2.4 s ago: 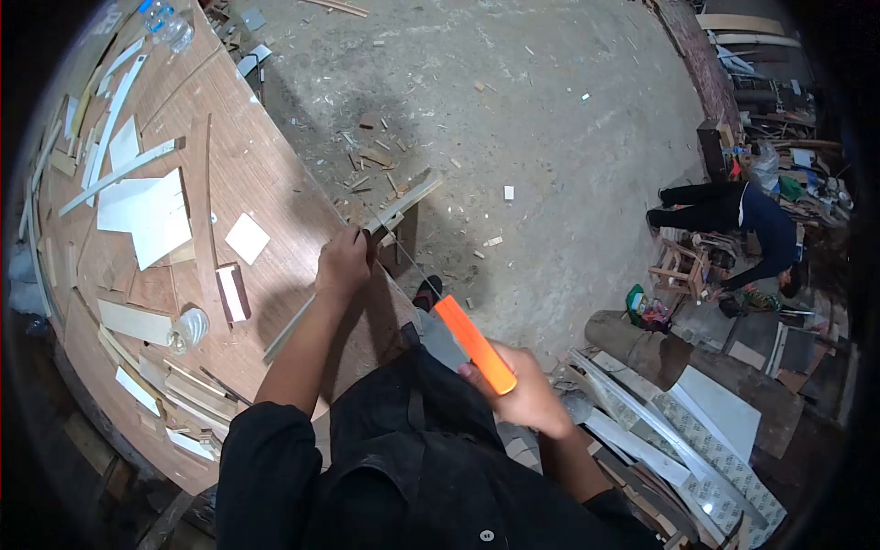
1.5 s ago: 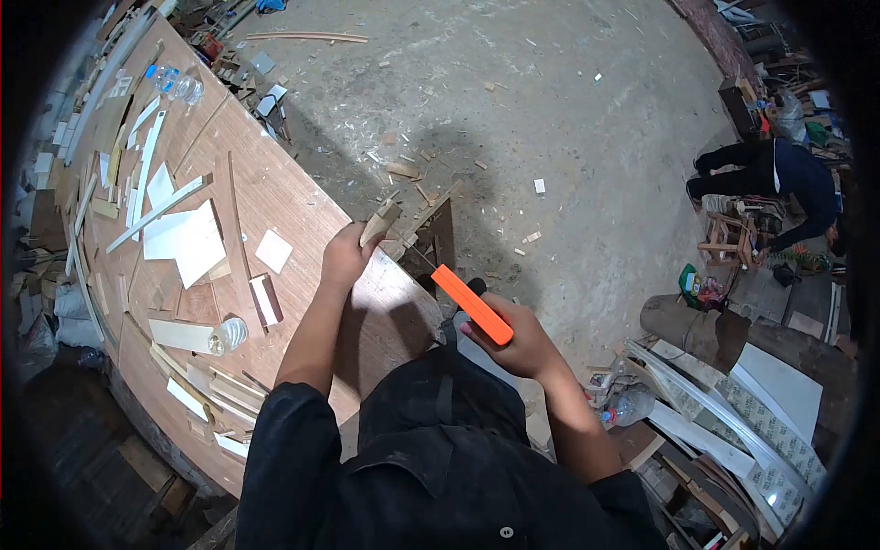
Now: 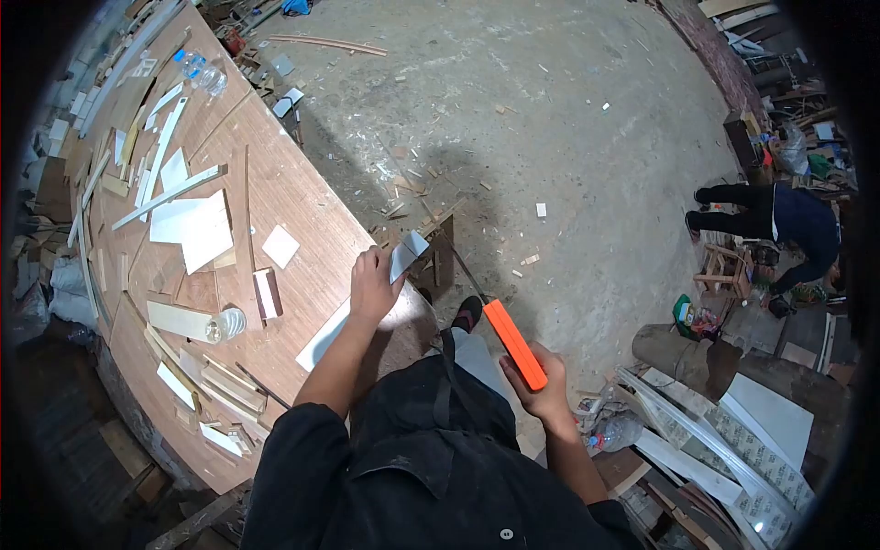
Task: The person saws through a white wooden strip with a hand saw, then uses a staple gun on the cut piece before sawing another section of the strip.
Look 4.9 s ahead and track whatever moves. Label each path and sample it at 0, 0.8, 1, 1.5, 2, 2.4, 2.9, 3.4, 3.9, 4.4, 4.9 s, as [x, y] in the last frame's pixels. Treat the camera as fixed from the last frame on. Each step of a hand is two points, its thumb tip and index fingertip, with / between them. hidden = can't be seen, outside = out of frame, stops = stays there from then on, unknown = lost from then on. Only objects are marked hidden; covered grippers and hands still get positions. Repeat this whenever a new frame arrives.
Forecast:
hand saw with orange handle: [495, 313] [512, 373] [504, 367] [443, 307] [416, 272] [420, 273] [419, 267] [413, 266] [394, 251] [410, 270] [411, 256]
right hand: [502, 363]/[512, 359] [532, 429]/[546, 424] [529, 428]/[537, 413] [466, 370]/[489, 360] [429, 322]/[452, 317] [429, 321]/[453, 321] [424, 312]/[451, 312] [421, 310]/[445, 312] [395, 287]/[416, 281] [412, 316]/[429, 310] [418, 290]/[434, 301]

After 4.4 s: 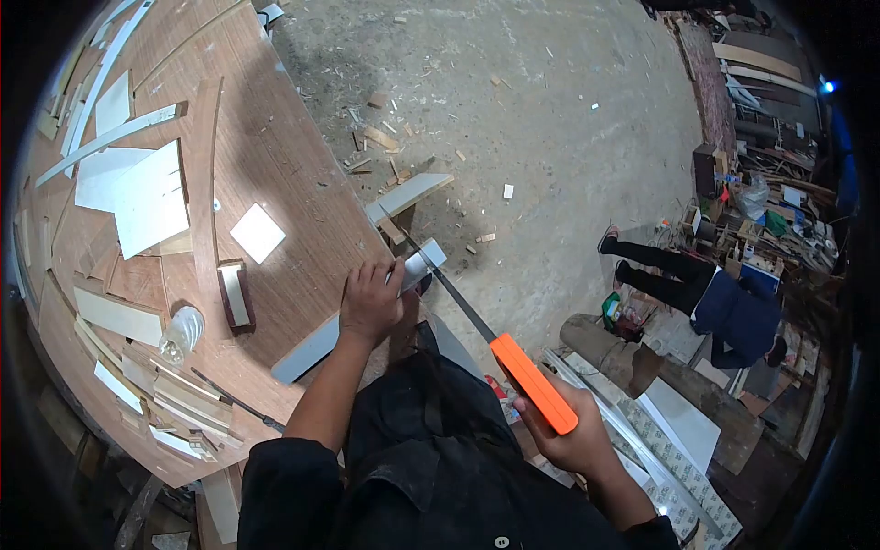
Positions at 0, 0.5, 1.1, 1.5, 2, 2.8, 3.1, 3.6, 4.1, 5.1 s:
hand saw with orange handle: [498, 344] [475, 306] [475, 322] [465, 311] [473, 294] [473, 324] [469, 320] [472, 327] [490, 319] [473, 276]
white wooden strip: [352, 315] [351, 315] [355, 318] [354, 318] [359, 319] [362, 322] [368, 326] [373, 325] [367, 326] [356, 319]
right hand: [514, 407]/[520, 392] [493, 358]/[502, 365] [489, 379]/[498, 382] [484, 362]/[494, 373] [490, 337]/[493, 347] [482, 354]/[486, 354] [480, 352]/[486, 351] [483, 361]/[485, 359] [499, 367]/[495, 349] [478, 307]/[479, 300]

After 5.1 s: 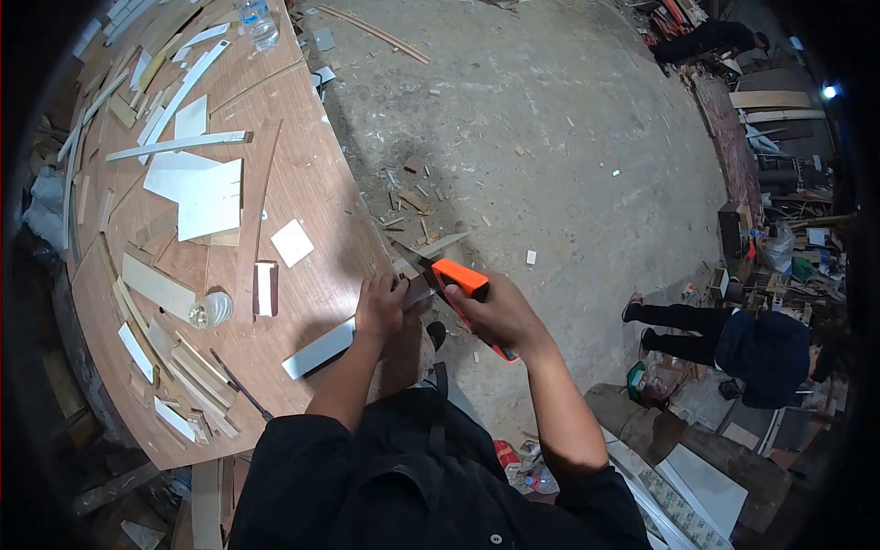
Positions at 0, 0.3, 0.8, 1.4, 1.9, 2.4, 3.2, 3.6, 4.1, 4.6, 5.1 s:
hand saw with orange handle: [445, 272] [437, 280] [410, 234] [406, 223] [394, 213] [392, 208] [438, 285] [461, 320] [454, 327] stops
white wooden strip: [360, 326] [357, 325] [354, 328] [356, 322] [359, 322] [360, 322] [360, 316] [360, 315] [359, 309] [368, 309] [368, 310]
left hand: [420, 304]/[406, 284] [419, 303]/[405, 283] [417, 296]/[406, 274] [415, 288]/[399, 268] [413, 284]/[395, 267] [412, 282]/[393, 265] [399, 283]/[393, 267] [401, 296]/[395, 275] [406, 298]/[402, 272] [418, 293]/[411, 272] [419, 293]/[412, 270]
right hand: [446, 294]/[454, 298] [449, 313]/[461, 314] [394, 233]/[394, 236] [385, 209]/[387, 220] [370, 193]/[370, 205] [365, 183]/[364, 196] [456, 333]/[469, 332] [480, 358]/[483, 355] [463, 364]/[469, 353] [459, 360]/[465, 350] [460, 362]/[461, 350]

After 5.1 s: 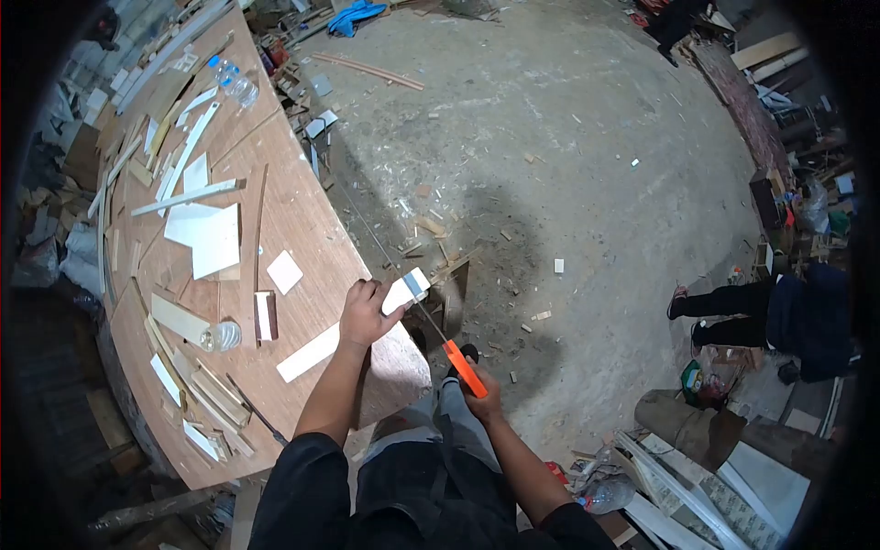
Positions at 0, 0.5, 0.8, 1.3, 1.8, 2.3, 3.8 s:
hand saw with orange handle: [447, 342] [445, 343] [447, 349] [431, 324] [439, 331] [401, 279] [463, 420]
right hand: [458, 377]/[461, 366] [455, 387]/[454, 365] [454, 396]/[460, 387] [439, 376]/[450, 364] [454, 384]/[460, 378] [446, 408]/[456, 409] [484, 512]/[496, 502]

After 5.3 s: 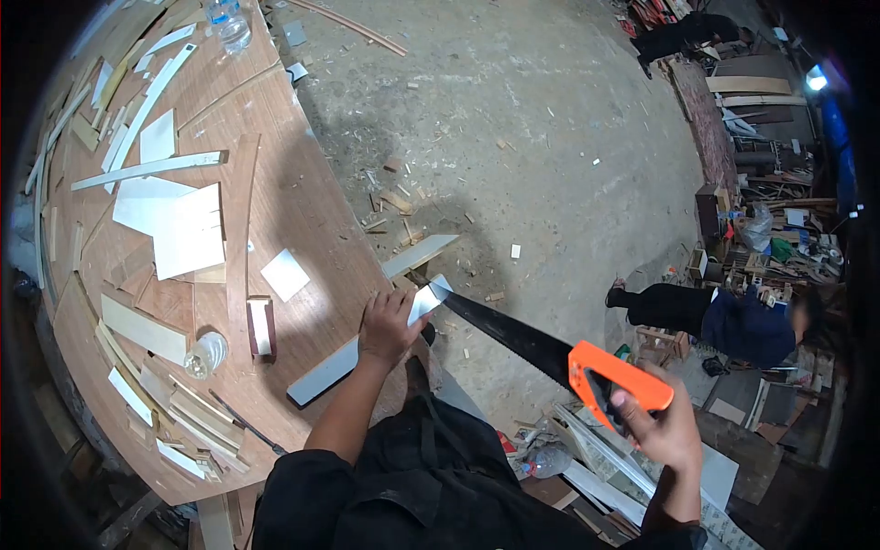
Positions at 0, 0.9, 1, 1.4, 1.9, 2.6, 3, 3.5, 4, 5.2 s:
hand saw with orange handle: [557, 360] [535, 372] [530, 376] [514, 365] [513, 359] [478, 330] [484, 328] [482, 347] [472, 347] [516, 373]
white wooden strip: [366, 344] [368, 342] [368, 341] [369, 343] [371, 341] [366, 337] [368, 338] [370, 338] [374, 334] [377, 359]
left hand: [428, 317]/[412, 291] [426, 316]/[411, 291] [426, 315]/[413, 291] [427, 315]/[411, 292] [427, 313]/[411, 291] [424, 315]/[411, 289] [424, 317]/[411, 289] [418, 308]/[403, 288] [417, 308]/[405, 292] [432, 331]/[423, 317]
right hand: [611, 397]/[617, 394] [567, 414]/[569, 409] [566, 415]/[568, 410] [547, 412]/[546, 408] [546, 405]/[541, 406] [500, 375]/[508, 383] [506, 368]/[513, 379] [500, 397]/[506, 398] [487, 376]/[488, 372] [521, 419]/[514, 402]

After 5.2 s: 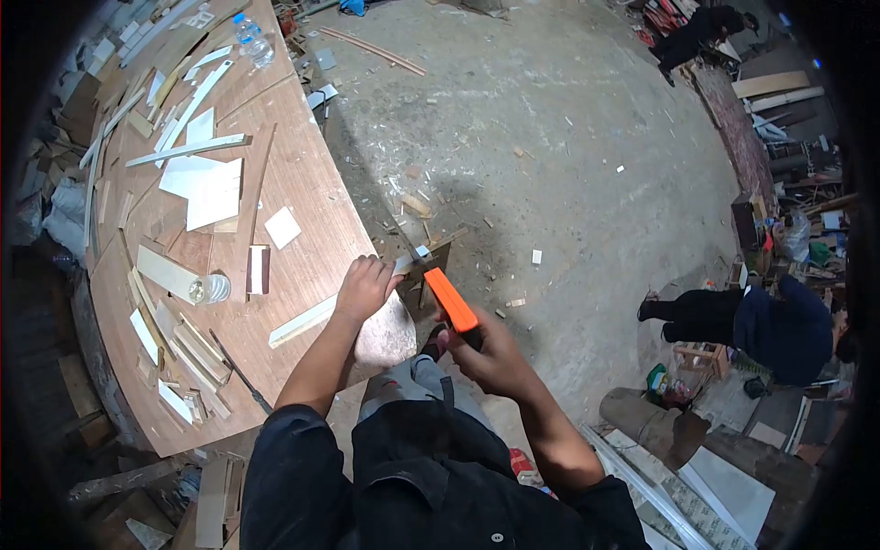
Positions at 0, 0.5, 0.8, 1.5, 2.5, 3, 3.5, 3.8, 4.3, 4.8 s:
hand saw with orange handle: [437, 282] [403, 248] [400, 245] [420, 282] [418, 261] [413, 262] [417, 259] [418, 271] [411, 271] [419, 260]
left hand: [399, 279]/[390, 263] [385, 279]/[384, 263] [386, 275]/[387, 260] [386, 272]/[382, 264] [386, 271]/[386, 264] [387, 273]/[384, 267] [385, 267]/[382, 262] [387, 268]/[385, 262] [356, 301]/[353, 283] [355, 300]/[354, 286]
right hand: [443, 336]/[442, 321] [403, 284]/[414, 284] [400, 282]/[415, 289] [427, 335]/[442, 355] [425, 306]/[444, 324] [421, 310]/[439, 325] [422, 301]/[437, 317] [426, 328]/[443, 336] [425, 333]/[439, 336] [431, 304]/[447, 311]

